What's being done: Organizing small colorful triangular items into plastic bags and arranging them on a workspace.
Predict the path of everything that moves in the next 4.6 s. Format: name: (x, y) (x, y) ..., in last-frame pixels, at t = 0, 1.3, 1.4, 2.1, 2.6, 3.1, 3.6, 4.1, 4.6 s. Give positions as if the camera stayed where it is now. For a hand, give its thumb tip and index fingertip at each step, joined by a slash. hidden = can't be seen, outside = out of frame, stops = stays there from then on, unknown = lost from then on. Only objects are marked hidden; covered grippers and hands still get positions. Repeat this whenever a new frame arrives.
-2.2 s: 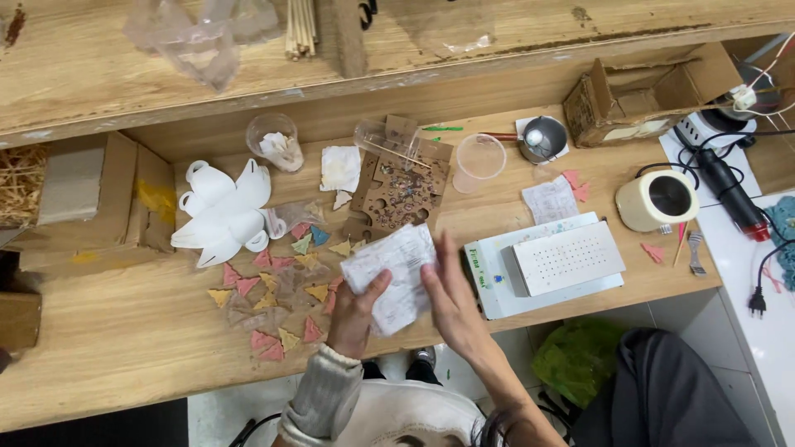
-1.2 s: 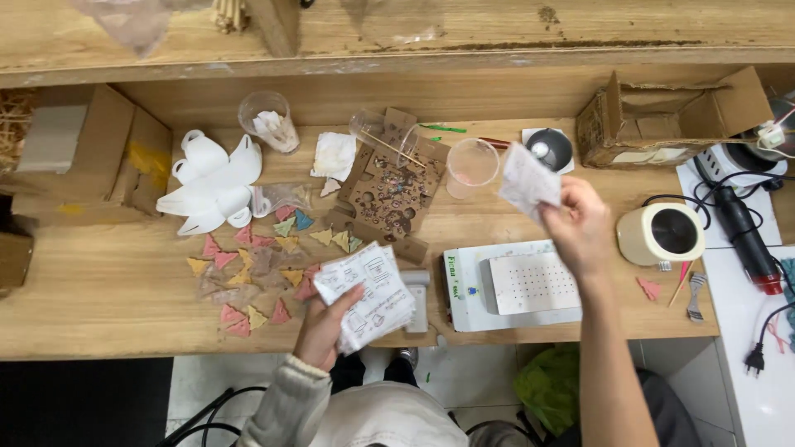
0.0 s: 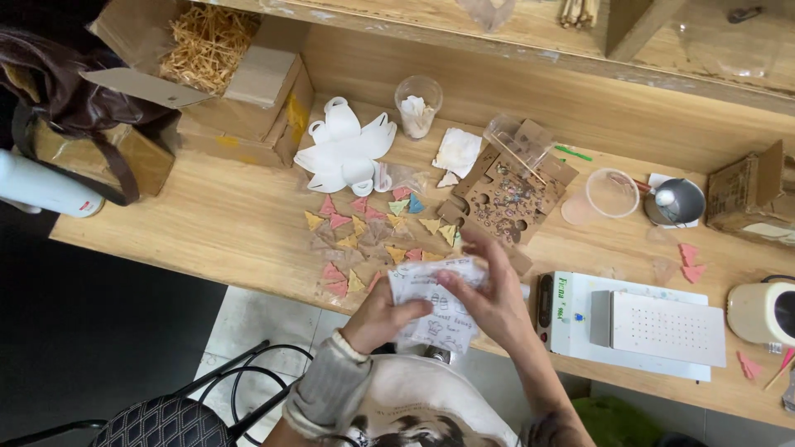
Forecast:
stack of printed paper cards: (427, 305) (233, 225) stops
translucent triangular mold: hidden (366, 227) (368, 224) (305, 139) outside outside hidden hidden hidden
left hand: (432, 309)/(436, 280) (358, 247)/(348, 216) (364, 244)/(365, 209) (311, 160)/(281, 132) outside outside outside outside outside
right hand: (444, 274)/(462, 239) (420, 320)/(434, 336) (420, 321)/(435, 337) (390, 210)/(395, 201) outside outside outside outside outside

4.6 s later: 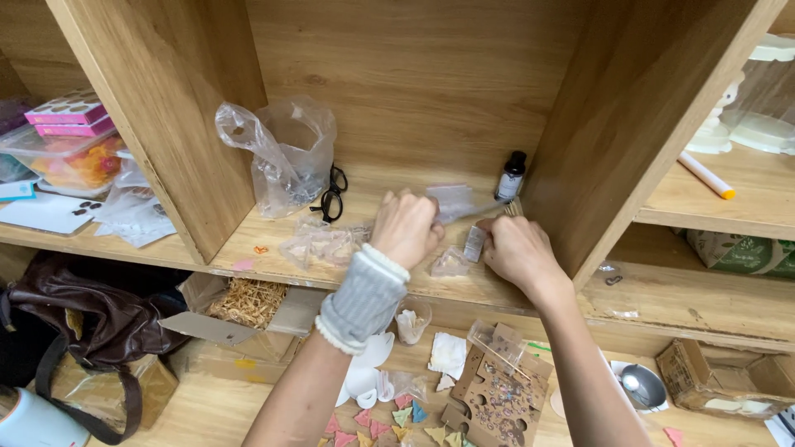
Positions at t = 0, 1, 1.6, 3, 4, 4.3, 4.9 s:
black-framed glasses: (333, 194) (333, 194) (333, 194) (333, 194) (351, 154) (259, 264) outside
clear plastic pipette: (475, 210) (536, 243) (509, 233) stops
left hand: (431, 228)/(427, 228) (529, 287)/(529, 275) (425, 283)/(410, 247) (389, 251)/(382, 223) (324, 177)/(329, 165) (268, 301)/(263, 285) outside
right hand: (493, 241)/(482, 232) (562, 296)/(560, 285) (456, 280)/(458, 254) (416, 258)/(402, 229) (445, 246)/(445, 231) (422, 262)/(427, 217) outside

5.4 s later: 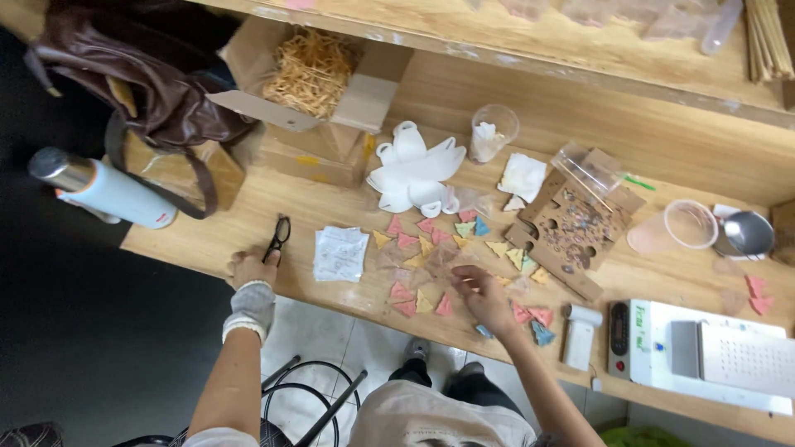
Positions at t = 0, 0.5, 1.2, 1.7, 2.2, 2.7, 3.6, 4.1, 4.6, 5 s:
left hand: (277, 253)/(259, 250) (408, 293)/(404, 265) outside outside (421, 218)/(417, 219) (391, 284)/(392, 258) outside outside (397, 119)/(377, 109) (414, 305)/(400, 289)
right hand: (453, 282)/(452, 273) (474, 291)/(464, 283) outside outside (509, 211)/(504, 204) (437, 290)/(438, 286) outside outside (500, 93)/(505, 67) (439, 285)/(436, 274)

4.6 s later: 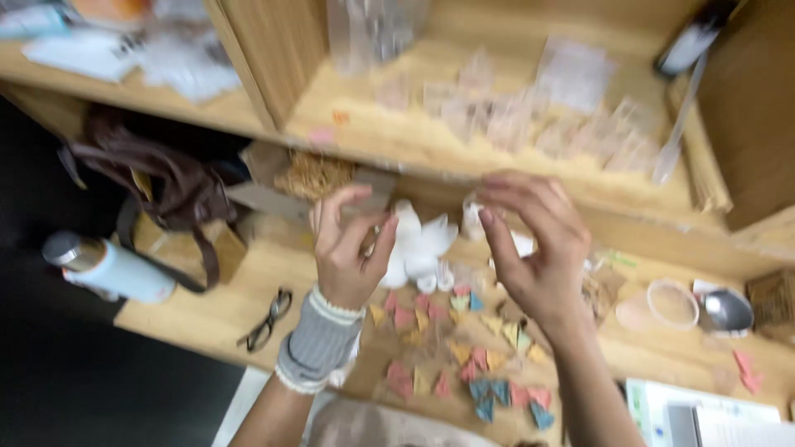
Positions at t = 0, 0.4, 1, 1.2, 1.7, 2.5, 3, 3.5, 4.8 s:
translucent triangular mold: hidden hidden hidden hidden (374, 207) (358, 100) (384, 99) (378, 118) (378, 118)
translucent triangular mold: hidden hidden hidden (431, 320) (496, 221) (406, 87) (421, 47) hidden hidden
left hand: (398, 221)/(382, 212) (411, 378)/(397, 362) (395, 351)/(394, 328) (391, 338)/(389, 323) (380, 214)/(363, 187) (353, 102)/(337, 71) (393, 114)/(368, 67) (375, 118)/(338, 74) (458, 362)/(460, 348)
right hand: (478, 210)/(481, 193) (435, 358)/(433, 347) (437, 365)/(431, 356) (443, 337)/(440, 328) (510, 240)/(519, 214) (433, 101)/(430, 78) (432, 29)/(431, 34) (475, 86)/(469, 62) (526, 357)/(531, 341)

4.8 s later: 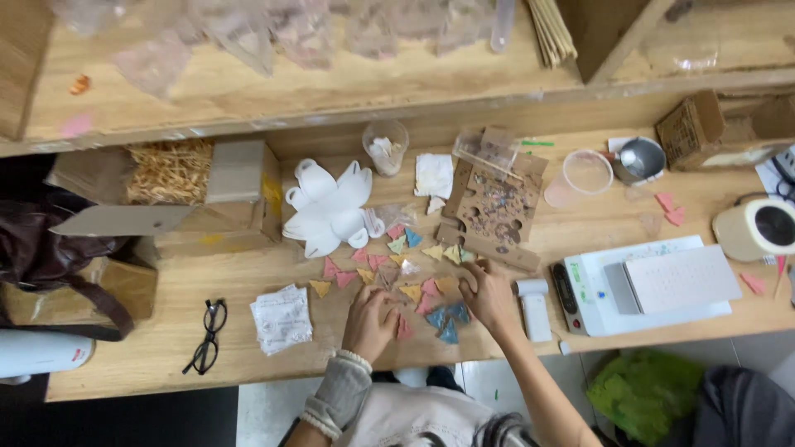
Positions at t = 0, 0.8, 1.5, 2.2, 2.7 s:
translucent triangular mold: hidden (338, 93) (362, 75) stops
left hand: (394, 312)/(393, 298) (301, 148)/(283, 103) (336, 266)/(323, 270) (399, 315)/(401, 309) (417, 198)/(404, 172)
right hand: (463, 281)/(464, 263) (357, 111)/(372, 63) (432, 224)/(447, 242) (439, 303)/(449, 303) (501, 171)/(507, 163)

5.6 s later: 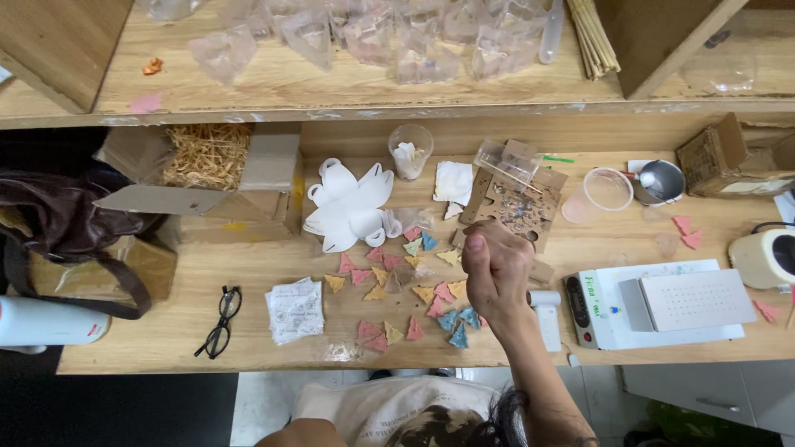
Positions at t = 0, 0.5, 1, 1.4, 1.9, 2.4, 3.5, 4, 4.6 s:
right hand: (476, 231)/(473, 264) (473, 230)/(469, 264) (472, 225)/(465, 260) (463, 223)/(463, 250) (480, 270)/(489, 272) (464, 270)/(469, 264) (452, 99)/(454, 77) (517, 264)/(521, 277) (495, 273)/(498, 277)

